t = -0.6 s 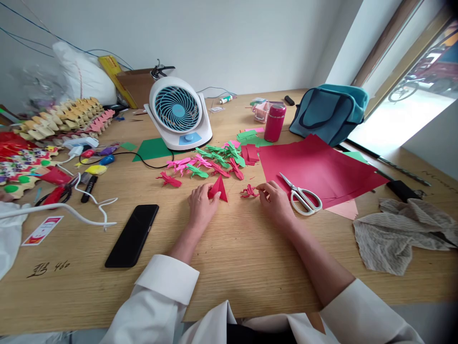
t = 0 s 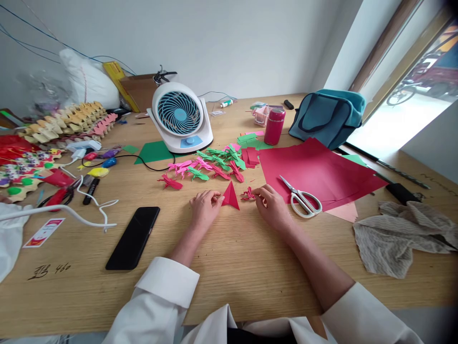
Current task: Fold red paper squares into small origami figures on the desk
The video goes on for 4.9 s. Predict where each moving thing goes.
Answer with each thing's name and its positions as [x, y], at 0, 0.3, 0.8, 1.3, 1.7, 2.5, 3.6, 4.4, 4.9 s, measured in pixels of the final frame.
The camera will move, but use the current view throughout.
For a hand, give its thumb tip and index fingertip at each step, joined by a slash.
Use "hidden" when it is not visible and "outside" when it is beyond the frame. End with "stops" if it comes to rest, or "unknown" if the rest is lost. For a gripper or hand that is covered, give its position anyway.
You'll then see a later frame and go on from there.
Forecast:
folded red paper triangle: [230, 197] [233, 199] [235, 197] [246, 200] [243, 202] [236, 203] [239, 210] [246, 229] [252, 240]
left hand: [222, 198]/[221, 197] [223, 200]/[221, 202] [230, 202]/[226, 204] [237, 206]/[236, 205] [233, 201]/[232, 197] [235, 200]/[237, 203] [235, 202]/[233, 200] [238, 225]/[238, 215] [245, 233]/[246, 230]
right hand: [257, 196]/[251, 196] [256, 197]/[249, 196] [255, 198]/[248, 197] [245, 202]/[246, 200] [244, 202]/[246, 198] [239, 206]/[244, 210] [238, 211]/[241, 208] [255, 226]/[257, 223] [260, 236]/[261, 242]

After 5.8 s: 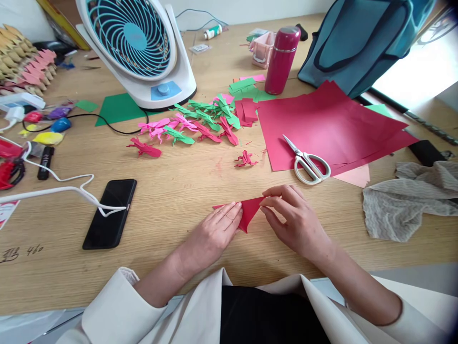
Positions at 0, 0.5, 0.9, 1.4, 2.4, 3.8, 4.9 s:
left hand: [235, 229]/[246, 213] [239, 232]/[248, 212] [244, 237]/[249, 213] [250, 247]/[249, 208] [259, 255]/[252, 205] [242, 226]/[248, 214] [233, 211]/[244, 199]
right hand: [268, 207]/[262, 208] [266, 209]/[260, 210] [268, 205]/[259, 201] [265, 198]/[264, 196] [265, 191]/[266, 197] [261, 194]/[264, 199] [256, 207]/[248, 210]

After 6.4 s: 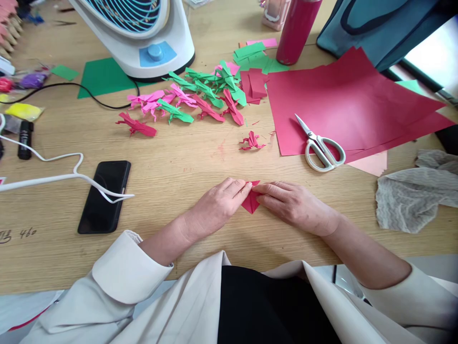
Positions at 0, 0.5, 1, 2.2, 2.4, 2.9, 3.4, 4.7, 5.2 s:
left hand: [240, 196]/[254, 185] [240, 196]/[253, 186] [240, 198]/[253, 187] [239, 203]/[255, 190] [239, 204]/[255, 191] [236, 209]/[254, 197] [241, 207]/[256, 196] [245, 208]/[257, 195] [245, 210]/[256, 197]
right hand: [265, 205]/[258, 203] [266, 206]/[256, 204] [265, 206]/[259, 206] [265, 207]/[254, 202] [265, 209]/[253, 202] [269, 204]/[256, 202] [276, 190]/[263, 189] [279, 193]/[256, 193] [287, 198]/[264, 202]

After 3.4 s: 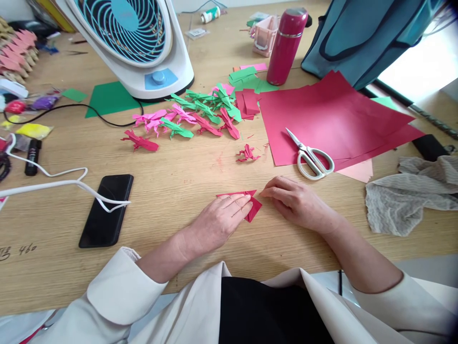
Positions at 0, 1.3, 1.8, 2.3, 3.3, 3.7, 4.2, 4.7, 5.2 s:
left hand: [239, 216]/[253, 205] [243, 216]/[255, 204] [244, 219]/[254, 206] [243, 224]/[258, 210] [238, 201]/[233, 194] [243, 196]/[235, 194] [241, 195]/[238, 195] [239, 194]/[237, 196] [238, 198]/[244, 198]
right hand: [272, 199]/[259, 198] [275, 202]/[253, 202] [283, 206]/[262, 210] [277, 201]/[258, 205] [265, 210]/[247, 210] [265, 212]/[249, 214] [265, 212]/[247, 210] [263, 208]/[245, 208] [263, 208]/[247, 209]

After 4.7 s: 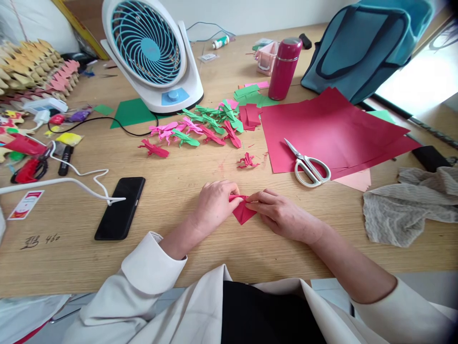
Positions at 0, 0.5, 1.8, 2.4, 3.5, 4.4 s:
left hand: [239, 198]/[237, 200] [238, 201]/[242, 202] [239, 198]/[244, 200] [240, 197]/[245, 200] [239, 195]/[241, 201] [239, 205]/[247, 203]

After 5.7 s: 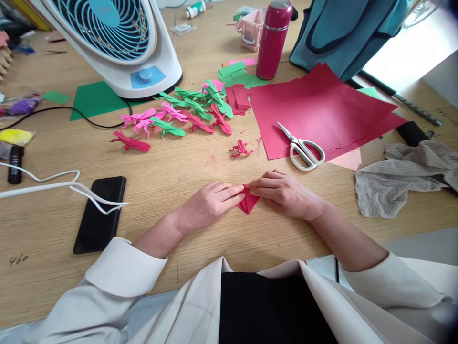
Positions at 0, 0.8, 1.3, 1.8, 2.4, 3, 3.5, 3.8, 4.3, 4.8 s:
left hand: [232, 202]/[249, 199] [233, 202]/[248, 198] [232, 205]/[246, 202] [234, 208]/[247, 202] [231, 202]/[246, 193] [229, 198]/[242, 191] [225, 203]/[242, 191] [233, 221]/[242, 191] [237, 237]/[242, 191] [232, 235]/[243, 193]
right hand: [260, 195]/[247, 195] [259, 208]/[248, 207] [261, 209]/[250, 207] [261, 212]/[249, 210] [260, 214]/[248, 212] [261, 214]/[251, 213] [260, 213]/[251, 213] [260, 211]/[250, 212] [260, 205]/[245, 204] [261, 204]/[245, 204]

